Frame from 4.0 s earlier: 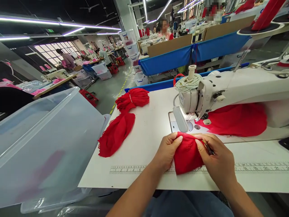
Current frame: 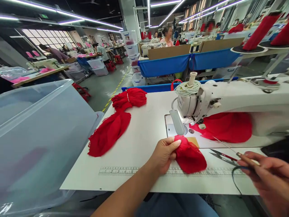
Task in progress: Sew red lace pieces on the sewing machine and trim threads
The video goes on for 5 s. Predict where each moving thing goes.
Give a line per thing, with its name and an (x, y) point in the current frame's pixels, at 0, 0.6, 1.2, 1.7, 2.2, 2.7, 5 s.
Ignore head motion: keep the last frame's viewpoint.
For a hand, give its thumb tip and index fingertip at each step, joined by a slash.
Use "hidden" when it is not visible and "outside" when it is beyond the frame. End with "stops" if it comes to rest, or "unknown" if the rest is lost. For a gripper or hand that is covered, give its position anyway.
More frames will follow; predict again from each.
red lace piece: (189, 156) (186, 154) (183, 154) (183, 154) (183, 154) (185, 152) (172, 147)
awl with dark blue cord: hidden (198, 153) (193, 148) (193, 146) (194, 146) (195, 148) hidden
left hand: (184, 140)/(181, 148) (186, 141)/(186, 144) (186, 142)/(186, 145) (186, 142)/(185, 148) (185, 142)/(185, 147) (182, 140)/(181, 145) (176, 144)/(178, 150)

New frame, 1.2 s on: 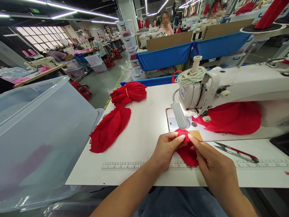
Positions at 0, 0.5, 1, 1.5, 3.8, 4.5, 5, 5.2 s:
red lace piece: (186, 149) (186, 148) (186, 148) (188, 146) (174, 142) (185, 144) (181, 142) (179, 141)
left hand: (189, 136)/(189, 139) (189, 136)/(188, 143) (188, 136)/(188, 141) (185, 134)/(184, 139) (178, 139)/(181, 144) (188, 138)/(186, 138) (189, 138)/(186, 144) (188, 139)/(185, 146)
right hand: (201, 148)/(188, 135) (199, 149)/(187, 136) (196, 150)/(185, 138) (195, 144)/(191, 138) unknown

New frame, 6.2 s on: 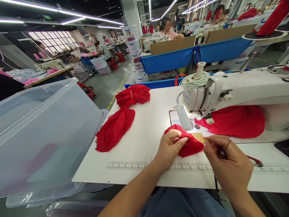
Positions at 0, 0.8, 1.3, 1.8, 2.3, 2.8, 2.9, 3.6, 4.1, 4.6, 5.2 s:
red lace piece: (187, 143) (190, 146) (192, 151) (193, 149) (188, 150) (191, 147) (190, 148) (190, 147) (187, 145) (186, 146) (190, 155)
awl with dark blue cord: (222, 153) (208, 150) (210, 153) (220, 152) (213, 149) (213, 151) (214, 150) (220, 153) (211, 146) (215, 156) (217, 165)
left hand: (191, 138)/(186, 145) (195, 141)/(191, 141) (185, 135)/(192, 139) (192, 136)/(195, 136) (183, 130)/(186, 135) (194, 139)/(189, 139) (188, 134)/(185, 138) (185, 130)/(188, 136) (185, 130)/(180, 135) (181, 134)/(178, 130) (185, 149)/(186, 149)
right hand: (205, 142)/(204, 147) (197, 141)/(195, 137) (198, 148)/(192, 147) (201, 143)/(197, 139) (197, 141)/(196, 147) (199, 142)/(196, 142) (198, 141)/(197, 141) (202, 143)/(200, 145) (199, 137)/(197, 142) (198, 146)/(196, 145) (205, 155)/(200, 154)

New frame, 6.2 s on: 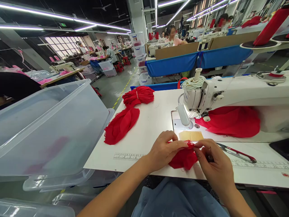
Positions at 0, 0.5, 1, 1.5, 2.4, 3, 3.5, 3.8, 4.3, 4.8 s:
red lace piece: (184, 156) (181, 155) (176, 151) (173, 149) (180, 151) (180, 149) (181, 144) stops
awl with dark blue cord: (209, 157) (206, 155) (204, 150) (201, 147) (201, 156) (200, 154) (200, 146) hidden hidden hidden
left hand: (182, 146)/(187, 146) (180, 141)/(182, 144) (184, 135)/(179, 139) (182, 127)/(175, 136) (180, 139)/(181, 141) (177, 137)/(179, 139) (181, 132)/(181, 134) stops
right hand: (196, 147)/(195, 147) (191, 148)/(191, 148) (189, 142)/(190, 145) (186, 140)/(187, 146) (194, 146)/(191, 146) (194, 143)/(189, 140) (194, 136)/(192, 136) (192, 135)/(191, 134) (192, 134)/(191, 132) (191, 134)/(189, 133)

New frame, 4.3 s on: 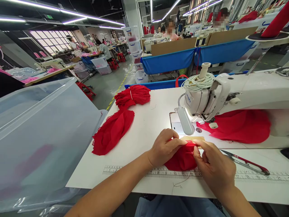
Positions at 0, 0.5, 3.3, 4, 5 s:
red lace piece: (182, 157) (182, 157) (169, 124) (169, 122) (169, 121)
left hand: (183, 143)/(186, 143) (182, 144)/(186, 144) (184, 133)/(187, 133) (182, 132)/(188, 129) (181, 131)/(187, 127)
right hand: (198, 146)/(195, 143) (196, 145)/(193, 144) (202, 146)/(187, 136) (201, 144)/(187, 136) (201, 141)/(187, 133)

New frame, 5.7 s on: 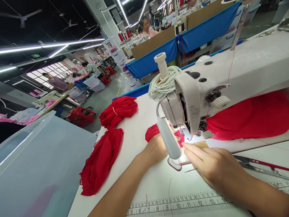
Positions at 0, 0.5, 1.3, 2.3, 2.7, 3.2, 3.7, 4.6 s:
awl with dark blue cord: (194, 169) (194, 168) (194, 167) (193, 163) (192, 162) (192, 162) (192, 163) (236, 168)
left hand: (174, 142)/(180, 141) (173, 142)/(179, 145) (175, 141)/(178, 145) (171, 142)/(174, 148) (170, 140)/(174, 145) (175, 139)/(177, 145) (175, 140)/(177, 144) unknown
right hand: (202, 156)/(187, 155) (202, 155)/(187, 154) (200, 154)/(186, 152) (203, 153)/(187, 151) (199, 150)/(188, 150) (198, 150)/(187, 149) (200, 151)/(185, 148) (220, 127)/(216, 136)

